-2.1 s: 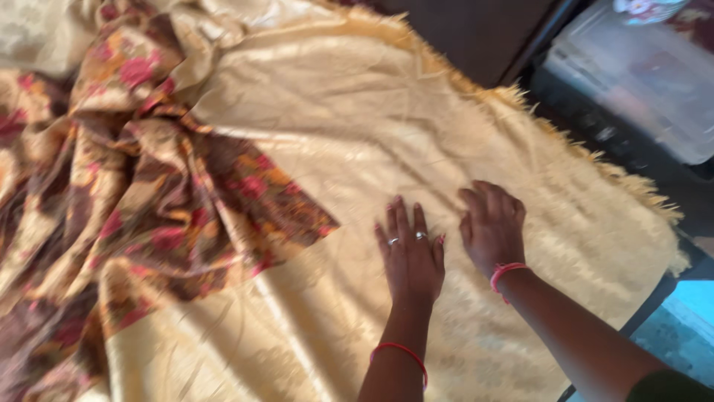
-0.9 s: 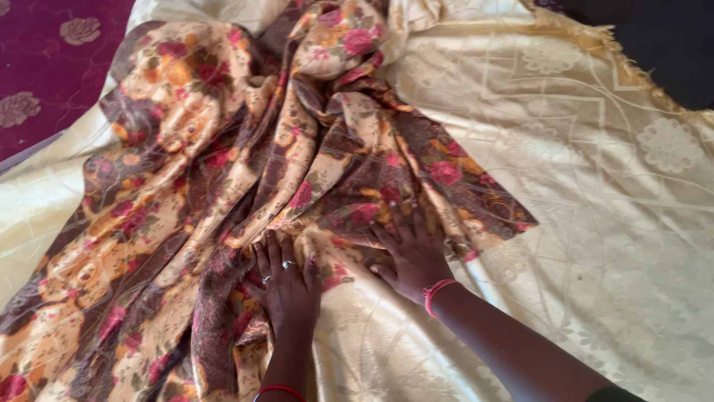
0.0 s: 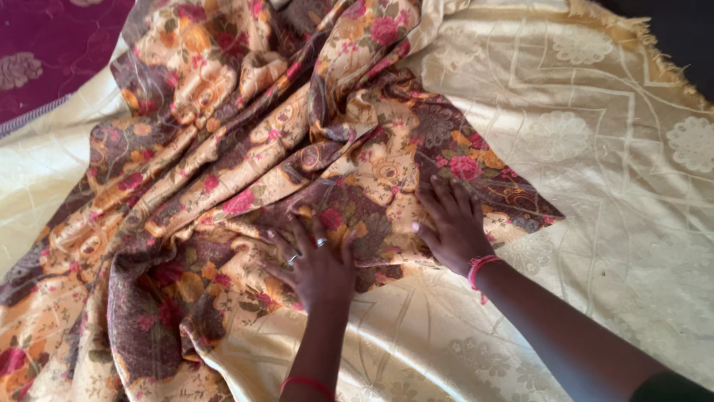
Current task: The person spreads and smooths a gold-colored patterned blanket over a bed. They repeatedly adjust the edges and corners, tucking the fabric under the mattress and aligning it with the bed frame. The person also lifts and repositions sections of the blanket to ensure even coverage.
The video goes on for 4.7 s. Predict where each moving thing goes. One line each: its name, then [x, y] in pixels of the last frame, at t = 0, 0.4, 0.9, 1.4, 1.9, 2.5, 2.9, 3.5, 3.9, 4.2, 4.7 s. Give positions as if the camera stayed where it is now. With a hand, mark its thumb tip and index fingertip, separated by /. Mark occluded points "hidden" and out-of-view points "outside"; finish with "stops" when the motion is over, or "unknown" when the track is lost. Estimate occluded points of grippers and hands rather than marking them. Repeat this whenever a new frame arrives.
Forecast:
gold fringed blanket with floral panel: [368, 212] [374, 206] [382, 206] [383, 182] [409, 151] [464, 75] [484, 51] [484, 34] [486, 33] [485, 34] [493, 27]
left hand: [348, 236]/[308, 213] [352, 247]/[315, 209] [349, 240]/[314, 208] [382, 224]/[350, 197] [385, 217]/[356, 189] [516, 111]/[494, 84] [515, 80]/[493, 50] [511, 87]/[494, 56] [510, 89]/[495, 57] [508, 89]/[494, 58] [523, 84]/[507, 54]
right hand: [415, 227]/[421, 190] [409, 248]/[421, 197] [440, 211]/[447, 172] [445, 211]/[452, 171] [449, 206]/[458, 165] [547, 118]/[547, 88] [568, 93]/[576, 61] [575, 49]/[578, 34] [598, 18]/[608, 0] [606, 18]/[609, 8] [599, 30]/[601, 21]

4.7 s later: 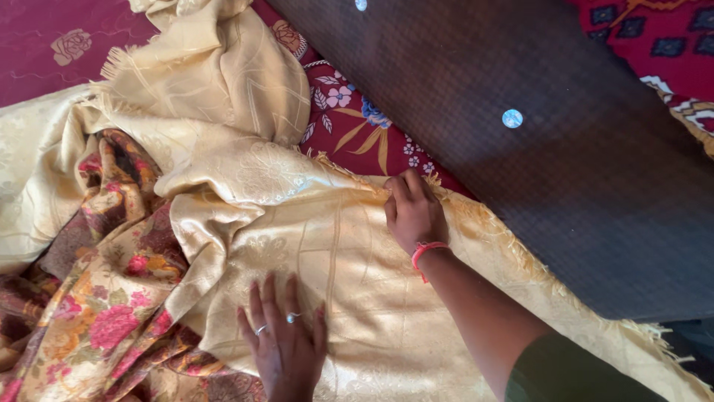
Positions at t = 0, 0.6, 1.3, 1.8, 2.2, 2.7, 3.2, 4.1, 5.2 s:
gold fringed blanket with floral panel: [257, 251] [292, 258] [293, 251] [281, 248] [271, 242] [276, 243] [294, 241] [302, 236] [268, 218]
left hand: [320, 303]/[289, 271] [306, 162]/[270, 137] [282, 189]/[238, 113] [263, 169]/[223, 170] [185, 118]/[161, 126] [291, 133]/[244, 93] [308, 172]/[286, 178] [303, 108]/[303, 126] [338, 195]/[299, 164]
right hand: [393, 196]/[390, 188] [393, 195]/[390, 185] [395, 196]/[392, 187] [395, 197]/[392, 188] [391, 196]/[391, 172] [386, 198]/[384, 164] [385, 197]/[382, 172] [385, 194]/[383, 164] [378, 196]/[390, 154]

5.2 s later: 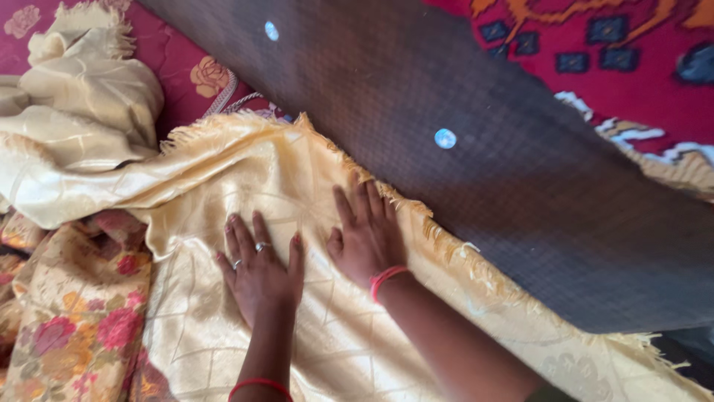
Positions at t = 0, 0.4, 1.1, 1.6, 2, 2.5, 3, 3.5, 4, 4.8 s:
gold fringed blanket with floral panel: [223, 279] [222, 284] [290, 303] [303, 301] [314, 310] [284, 273] [292, 275] [281, 281] [284, 283] [296, 280]
left hand: [296, 237]/[251, 212] [293, 236]/[251, 210] [288, 232]/[251, 206] [286, 230]/[248, 206] [298, 236]/[292, 203] [383, 212]/[373, 180] [382, 211]/[373, 178] [379, 208]/[372, 177] stops
right hand: [336, 233]/[340, 187] [335, 241]/[341, 188] [366, 266]/[395, 208] [372, 260]/[395, 208] [378, 259]/[395, 213] [392, 256]/[401, 211] [393, 250]/[400, 211] [413, 270]/[427, 232] [413, 289]/[435, 245] [434, 322]/[460, 279]

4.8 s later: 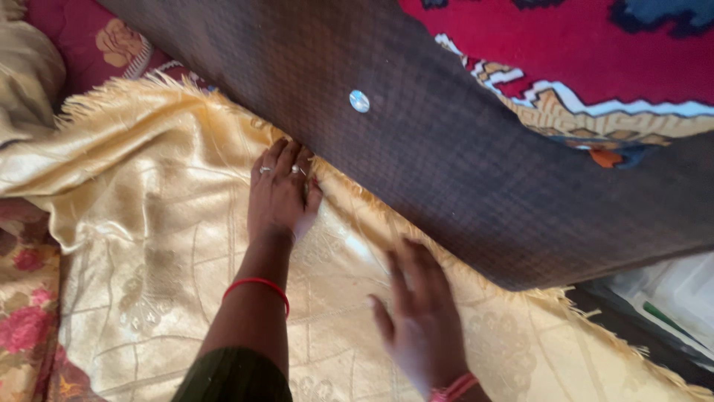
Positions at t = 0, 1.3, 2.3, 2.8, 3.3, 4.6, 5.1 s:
gold fringed blanket with floral panel: [223, 262] [253, 283] [265, 301] [278, 307] [287, 298] [306, 309] [345, 317]
left hand: [312, 180]/[305, 147] [343, 191]/[333, 166] [383, 232]/[383, 193] [385, 229]/[383, 192] [424, 258]/[425, 215] [445, 258]/[423, 215] [454, 254]/[426, 216]
right hand: [371, 292]/[395, 247] [400, 274]/[411, 229] [450, 324]/[468, 275] [444, 316]/[475, 258] [442, 311]/[472, 255] [465, 303]/[470, 255] [502, 329]/[502, 287]

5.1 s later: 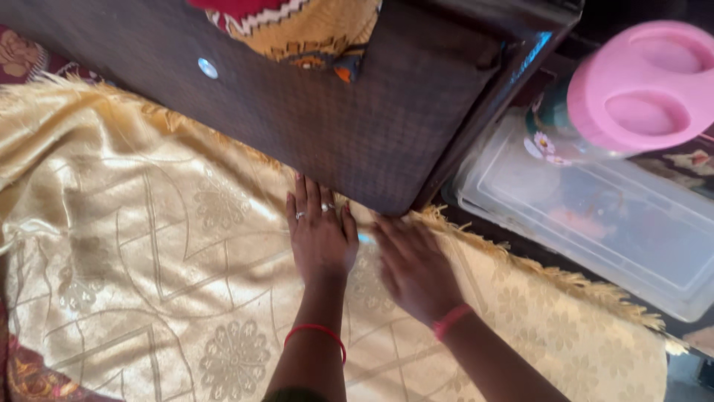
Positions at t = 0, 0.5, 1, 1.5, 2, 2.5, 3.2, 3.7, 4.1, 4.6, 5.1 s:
gold fringed blanket with floral panel: [251, 268] [259, 277] [273, 299] [273, 315] [273, 304] [276, 303] [299, 298] [301, 291] [305, 296] [316, 314] [329, 322]
left hand: [343, 206]/[321, 179] [356, 224]/[354, 211] [439, 265]/[444, 232] [443, 267]/[444, 231] [454, 264]/[450, 233] [455, 265]/[451, 233] [476, 266]/[464, 232] [475, 262]/[464, 229] [474, 260]/[466, 231] [503, 285]/[512, 254] [505, 282]/[515, 249]
right hand: [383, 260]/[380, 226] [435, 271]/[439, 235] [452, 276]/[455, 240] [462, 277]/[460, 249] [483, 287]/[478, 256] [491, 292]/[488, 262] [513, 301]/[519, 265] [512, 301]/[520, 262] [516, 299]/[521, 264] [524, 303]/[525, 271] [602, 329]/[605, 301]

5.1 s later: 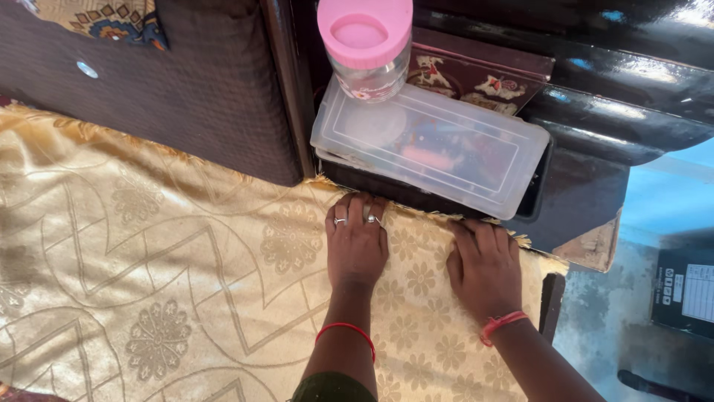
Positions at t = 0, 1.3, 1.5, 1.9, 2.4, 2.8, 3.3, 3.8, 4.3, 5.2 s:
gold fringed blanket with floral panel: [218, 279] [226, 271] [226, 270] [229, 269] [231, 270] [237, 274] [225, 269] [220, 269] [211, 271] [197, 273]
right hand: [453, 247]/[451, 223] [476, 245]/[481, 231] [477, 245]/[480, 229] [515, 255]/[533, 250] [517, 251]/[511, 251] [480, 263]/[494, 237] [450, 246]/[451, 224] [420, 238]/[421, 216] [418, 238]/[419, 213] [416, 238]/[415, 214]

